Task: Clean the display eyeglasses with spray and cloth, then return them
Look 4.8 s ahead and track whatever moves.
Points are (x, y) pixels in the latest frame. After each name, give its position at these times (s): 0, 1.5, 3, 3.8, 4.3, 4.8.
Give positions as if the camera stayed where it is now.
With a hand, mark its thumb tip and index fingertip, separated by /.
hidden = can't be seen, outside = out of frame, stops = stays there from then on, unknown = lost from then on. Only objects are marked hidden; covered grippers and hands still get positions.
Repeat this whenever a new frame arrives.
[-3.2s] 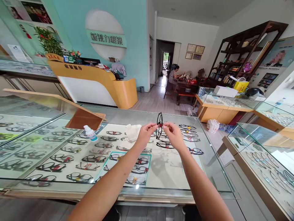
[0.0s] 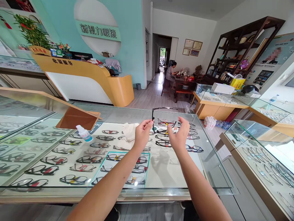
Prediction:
black-framed eyeglasses with red tag: (161, 122) (164, 125) (157, 133) (168, 124) stops
small white spray bottle with blue label: (85, 134) (79, 137) (149, 133) (152, 132) (108, 126) (104, 125)
left hand: (153, 122)/(153, 122) (87, 134)/(77, 131) (152, 125)/(153, 133) (155, 127)/(157, 132) (113, 122)/(109, 119) (114, 118)/(102, 114)
right hand: (168, 125)/(176, 119) (161, 131)/(161, 127) (157, 134)/(153, 140) (168, 124)/(161, 126) stops

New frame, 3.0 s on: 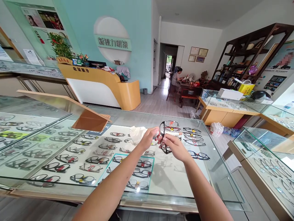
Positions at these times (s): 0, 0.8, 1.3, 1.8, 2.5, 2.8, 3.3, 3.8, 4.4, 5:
black-framed eyeglasses with red tag: (164, 137) (174, 129) (173, 129) (174, 129) (174, 128) (174, 128) (168, 135) (164, 140) stops
small white spray bottle with blue label: (156, 136) (158, 135) (117, 128) (115, 127) stops
cream cleaning cloth: (137, 135) (137, 135) (137, 135) (137, 135) (139, 141) (146, 134) (156, 140) (156, 136) (162, 133) (162, 132)
left hand: (159, 129)/(159, 137) (161, 131)/(163, 136) (122, 125)/(119, 122) (123, 121)/(113, 117) (136, 131)/(138, 132) (142, 122)/(145, 123) (157, 128)/(159, 132) (160, 130)/(152, 131) (159, 126)/(157, 130) (160, 126)/(157, 133)
right hand: (163, 137)/(159, 143) (174, 129)/(168, 130) (174, 129)/(167, 131) (175, 129)/(169, 130) (174, 129)/(168, 130) (175, 129)/(169, 131) (169, 134)/(164, 141) (164, 140)/(159, 148) stops

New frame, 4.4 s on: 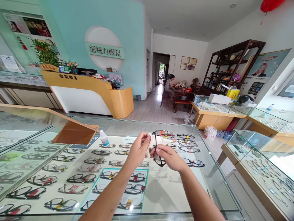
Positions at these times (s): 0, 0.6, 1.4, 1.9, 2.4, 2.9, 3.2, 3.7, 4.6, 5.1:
black-framed eyeglasses with red tag: (156, 149) (155, 149) (157, 148) (157, 150) (158, 148) (160, 147) (159, 152) (162, 148) (164, 144) (163, 144)
cream cleaning cloth: (155, 142) (155, 142) (162, 140) (161, 144) (162, 142) (178, 141) (188, 144) (196, 145) (162, 145) (164, 145)
left hand: (151, 136)/(150, 140) (152, 136)/(150, 142) (151, 136)/(153, 145) (157, 142)/(155, 140) (157, 141)/(155, 144) (159, 141)/(157, 144) (159, 136)/(154, 147) (162, 133)/(160, 139) (165, 140)/(162, 138) (164, 140)/(162, 138)
right hand: (155, 149)/(151, 157) (155, 150)/(151, 158) (158, 147)/(151, 154) (155, 149)/(150, 156) (157, 147)/(152, 157) (160, 146)/(156, 153) (154, 147)/(152, 157) (160, 147)/(157, 154) (163, 143)/(160, 145) (163, 144)/(161, 144)

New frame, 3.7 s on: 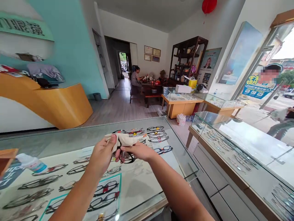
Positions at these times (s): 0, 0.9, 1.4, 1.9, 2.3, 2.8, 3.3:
black-framed eyeglasses with red tag: (122, 150) (125, 145) (125, 145) (125, 144) (125, 147) stops
left hand: (119, 134)/(120, 141) (124, 141)/(124, 139) (124, 141)/(124, 139) (123, 142)/(124, 139) (118, 134)/(122, 141) stops
right hand: (117, 150)/(118, 157) (124, 144)/(122, 146) (124, 145)/(123, 145) (124, 144)/(123, 148) (123, 146)/(122, 150) (120, 149)/(119, 151) (121, 147)/(119, 150)

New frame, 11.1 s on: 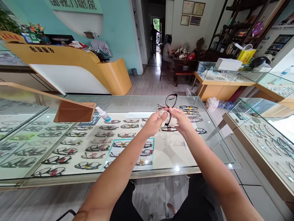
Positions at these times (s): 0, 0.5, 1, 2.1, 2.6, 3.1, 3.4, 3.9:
black-framed eyeglasses with red tag: (170, 109) (169, 108) (169, 109) (170, 109) (169, 109) (170, 109) (175, 106) (176, 107)
cream cleaning cloth: (166, 118) (168, 118) (168, 120) (169, 121) (168, 121) (168, 121) (166, 118) (133, 125)
left hand: (168, 113)/(171, 113) (172, 118)/(172, 114) (169, 115)/(169, 112) (169, 116)/(172, 113) (170, 120)/(171, 114) (173, 120)/(172, 114) (165, 108)/(167, 113) (140, 114)/(137, 118)
right hand: (168, 108)/(165, 110) (170, 109)/(167, 110) (169, 111)/(168, 112) (170, 109)/(168, 110) (170, 110)/(168, 110) (171, 110)/(170, 110) (178, 105)/(175, 106) (178, 107)/(177, 111)

